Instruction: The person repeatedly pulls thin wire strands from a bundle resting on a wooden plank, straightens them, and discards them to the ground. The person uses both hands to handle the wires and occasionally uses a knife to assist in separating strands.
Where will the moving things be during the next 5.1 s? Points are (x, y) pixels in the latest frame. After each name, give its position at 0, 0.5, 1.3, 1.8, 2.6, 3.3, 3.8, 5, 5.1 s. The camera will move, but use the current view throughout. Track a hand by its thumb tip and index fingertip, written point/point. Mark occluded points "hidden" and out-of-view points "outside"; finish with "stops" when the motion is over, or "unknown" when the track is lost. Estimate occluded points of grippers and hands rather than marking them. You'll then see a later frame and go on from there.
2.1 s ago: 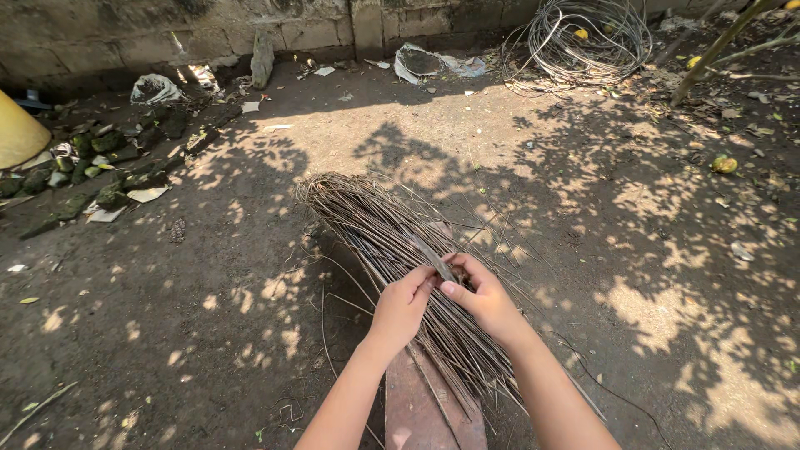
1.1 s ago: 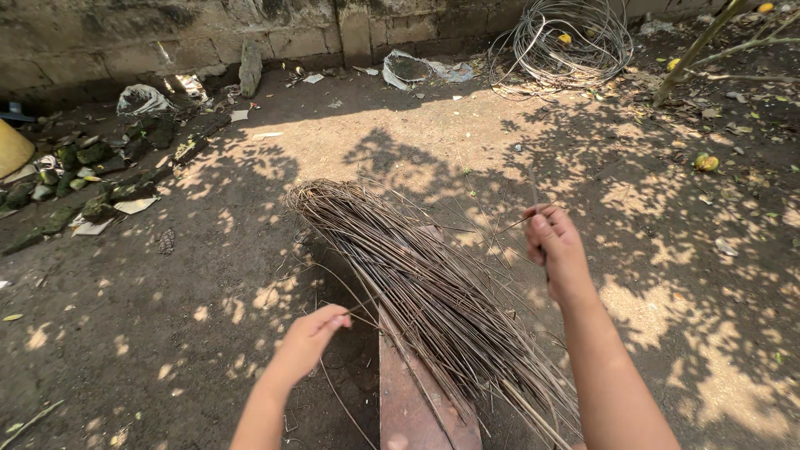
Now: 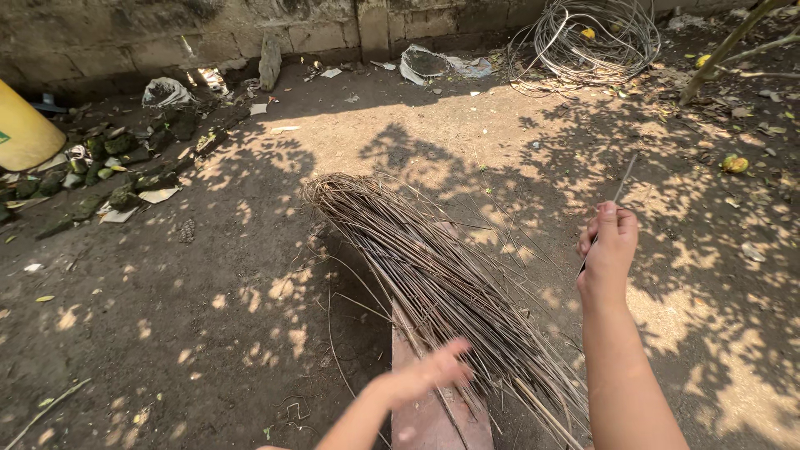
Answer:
knife: (620, 190) (765, 187) (453, 265) (472, 249) (672, 203) (479, 308) (539, 221) (535, 286) (509, 277)
thin brown strand: hidden hidden (446, 280) (436, 291) (118, 297) hidden hidden (484, 191) (488, 172)
left hand: (458, 371)/(461, 348) (336, 314)/(336, 327) (437, 284)/(443, 299) (389, 315)/(388, 329) (152, 348)/(158, 342) (462, 316)/(468, 309) (433, 333)/(442, 330) (471, 338)/(483, 332) (490, 340)/(490, 326)
right hand: (611, 204)/(603, 211) (750, 195)/(728, 209) (460, 277)/(454, 268) (472, 268)/(476, 257) (633, 218)/(626, 226) (476, 322)/(478, 321) (541, 238)/(548, 235) (515, 306)/(517, 308) (491, 298)/(492, 297)

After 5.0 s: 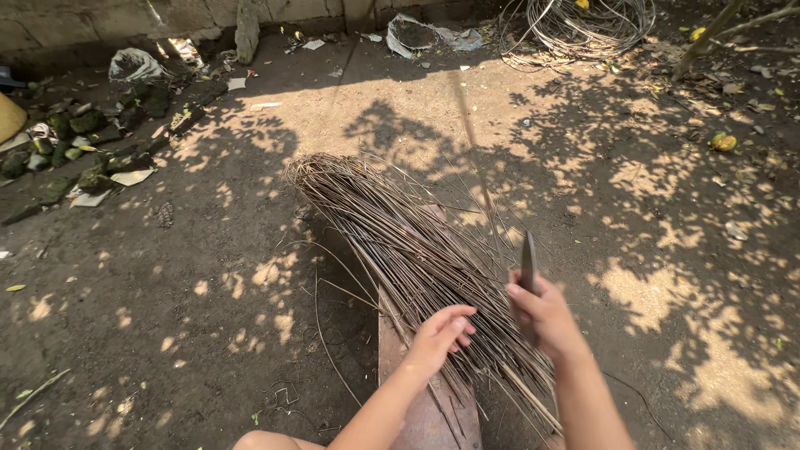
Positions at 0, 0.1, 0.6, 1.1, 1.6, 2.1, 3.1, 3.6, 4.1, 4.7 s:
knife: (528, 269) (501, 259) (415, 242) (369, 252) (425, 236) (459, 233) (437, 239) (486, 186) (578, 134) (714, 148)
thin brown strand: (478, 169) (482, 148) (403, 146) (324, 121) (442, 118) (550, 160) (559, 116) (529, 131) (569, 157) (439, 219)
left hand: (461, 321)/(473, 314) (480, 324)/(480, 309) (428, 257)/(423, 252) (354, 232)/(353, 229) (405, 249)/(416, 252) (421, 263)/(429, 273) (434, 265)/(436, 252) (437, 282)/(443, 283) (368, 295)/(373, 302) (207, 319)/(220, 326)
right hand: (507, 289)/(509, 290) (482, 281)/(483, 279) (435, 256)/(433, 252) (402, 243)/(391, 242) (438, 244)/(416, 252) (469, 243)/(443, 239) (435, 266)/(452, 245) (490, 195)/(485, 196) (567, 158)/(551, 172) (691, 168)/(667, 189)

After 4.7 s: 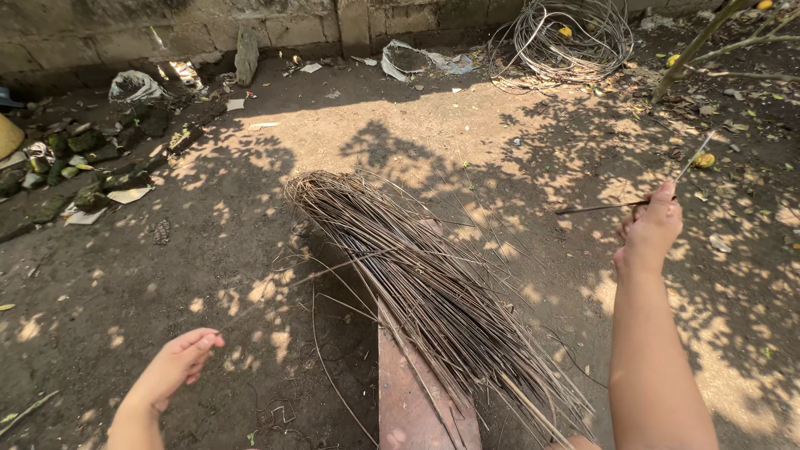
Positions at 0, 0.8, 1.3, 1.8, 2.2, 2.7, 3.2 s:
knife: (689, 165) (373, 263) (409, 251) (482, 230) (452, 258) (419, 268) (480, 228)
thin brown strand: (438, 235) (319, 147) (411, 132) (460, 253) (510, 192) (461, 240) (469, 247)
left hand: (211, 338)/(223, 345) (355, 236)/(348, 239) (387, 249)/(384, 247) (422, 284)/(424, 295) (426, 281)/(431, 290) (420, 284)/(424, 298) (417, 300)/(416, 315)
right hand: (670, 183)/(649, 203) (381, 254)/(378, 265) (408, 272)/(395, 262) (475, 251)/(465, 238) (446, 277)/(433, 266) (445, 279)/(436, 266) (479, 238)/(471, 239)

